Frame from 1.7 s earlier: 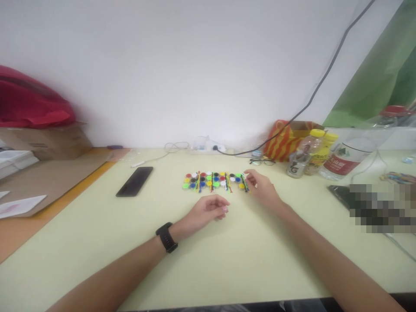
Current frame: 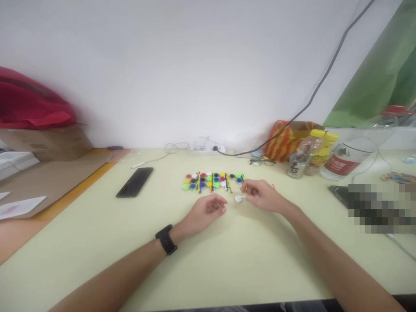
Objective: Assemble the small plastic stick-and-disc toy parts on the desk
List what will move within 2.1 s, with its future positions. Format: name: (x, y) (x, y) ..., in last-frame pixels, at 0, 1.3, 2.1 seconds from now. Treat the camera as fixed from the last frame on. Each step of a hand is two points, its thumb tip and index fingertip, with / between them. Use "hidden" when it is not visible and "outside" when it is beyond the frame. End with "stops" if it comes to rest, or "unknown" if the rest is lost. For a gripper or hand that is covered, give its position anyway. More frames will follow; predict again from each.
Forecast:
white plastic disc: (239, 199) (227, 223) (223, 213)
white plastic stick: (243, 194) (222, 208) (219, 212)
left hand: (229, 210)/(228, 208) (231, 230)/(229, 204) (224, 217)/(224, 214)
right hand: (250, 198)/(244, 196) (229, 213)/(231, 215) (230, 211)/(227, 215)

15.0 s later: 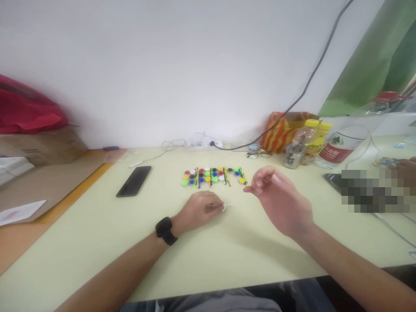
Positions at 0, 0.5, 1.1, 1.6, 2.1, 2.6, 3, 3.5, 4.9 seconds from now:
white plastic stick: (225, 205) (223, 205) (218, 207) (221, 205) (222, 204) (222, 205) hidden hidden (219, 212)
left hand: (224, 208)/(224, 208) (224, 203)/(227, 202) (216, 192)/(213, 198) (221, 204)/(219, 205) (225, 206)/(221, 201) (224, 206)/(220, 197) (213, 186)/(212, 187) (211, 185)/(210, 191) (213, 188)/(212, 188)
right hand: (269, 176)/(263, 183) (243, 186)/(236, 191) (229, 202)/(229, 201) (227, 205)/(227, 209) (228, 205)/(227, 209) (228, 207)/(227, 210) (232, 193)/(232, 194) (234, 187)/(236, 186) (227, 212)/(220, 210)

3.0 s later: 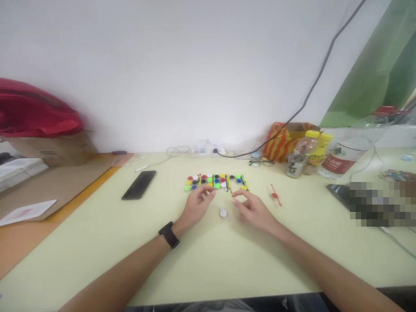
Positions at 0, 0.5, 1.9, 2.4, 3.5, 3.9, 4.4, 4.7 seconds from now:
white plastic stick: hidden hidden (221, 218) (220, 209) hidden hidden (262, 186) hidden
left hand: (215, 192)/(215, 193) (214, 191)/(212, 197) (215, 194)/(215, 194) (216, 196)/(217, 196) (216, 198)/(217, 198) (216, 198)/(217, 199) (219, 198)/(218, 203) (218, 197)/(215, 207)
right hand: (234, 199)/(234, 200) (236, 194)/(239, 193) (229, 219)/(222, 216) (229, 219)/(224, 218) (256, 190)/(250, 189) (256, 189)/(252, 192) (261, 186)/(258, 188) (258, 186)/(251, 185)

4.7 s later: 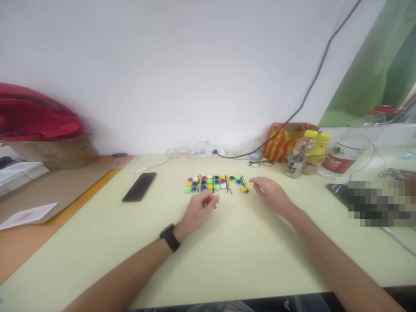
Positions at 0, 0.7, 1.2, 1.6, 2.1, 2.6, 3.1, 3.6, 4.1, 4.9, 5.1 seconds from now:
yellow plastic disc: (243, 189) (243, 189) (243, 189) (243, 189) (243, 189) (232, 203) (221, 212) (224, 213) (224, 212) (225, 205) (225, 206)
yellow plastic stick: (244, 184) (244, 184) (244, 184) (244, 184) (246, 185) (248, 200) (229, 210) (224, 210) (232, 214) (226, 213) (225, 213)
left hand: (218, 198)/(215, 207) (218, 200)/(219, 200) (218, 201)/(219, 201) (218, 202)/(219, 202) (218, 202)/(219, 201) (224, 212)/(223, 203) (227, 220)/(223, 214) (230, 223)/(231, 215) (228, 218)/(230, 215) (225, 208)/(222, 206) (224, 208)/(223, 203)
right hand: (258, 186)/(251, 186) (259, 190)/(252, 190) (257, 188)/(250, 190) (257, 189)/(250, 190) (256, 190)/(249, 192) (248, 201)/(241, 205) (237, 211)/(234, 211) (230, 211)/(227, 213) (231, 215)/(226, 221) (237, 202)/(232, 197) (237, 205)/(231, 190)

